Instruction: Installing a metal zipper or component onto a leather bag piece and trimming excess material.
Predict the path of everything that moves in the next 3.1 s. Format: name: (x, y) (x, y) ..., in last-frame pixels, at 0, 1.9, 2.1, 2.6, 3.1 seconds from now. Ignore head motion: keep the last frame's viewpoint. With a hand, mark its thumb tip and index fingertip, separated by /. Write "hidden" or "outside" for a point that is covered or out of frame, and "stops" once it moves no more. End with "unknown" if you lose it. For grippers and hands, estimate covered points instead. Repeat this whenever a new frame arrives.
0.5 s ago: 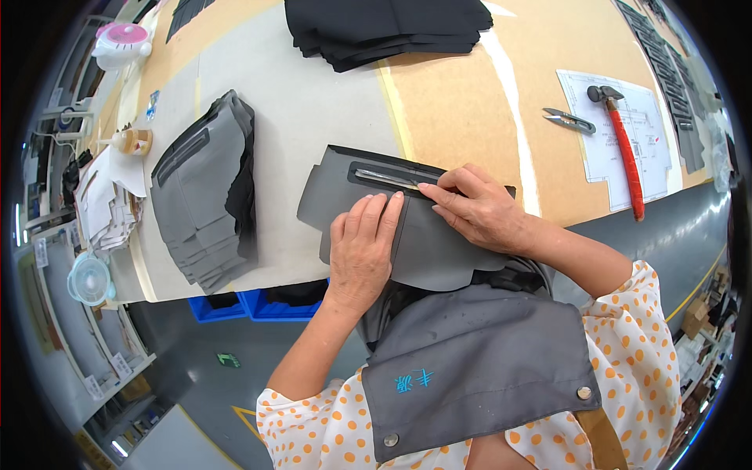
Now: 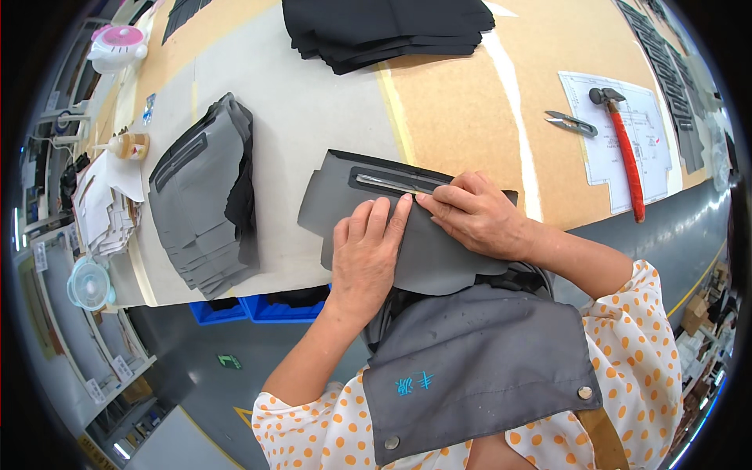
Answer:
gray leather bag panel with zipper slot: (407, 223) (411, 220) (407, 221) (392, 214) (360, 185)
left hand: (381, 239)/(407, 197) (383, 232)/(403, 193) (379, 232)/(398, 195) (350, 208)/(365, 184) (376, 234)/(376, 209)
right hand: (438, 219)/(423, 199) (445, 212)/(430, 197) (444, 200)/(430, 184) (358, 155)/(352, 146) (416, 166)/(418, 162)

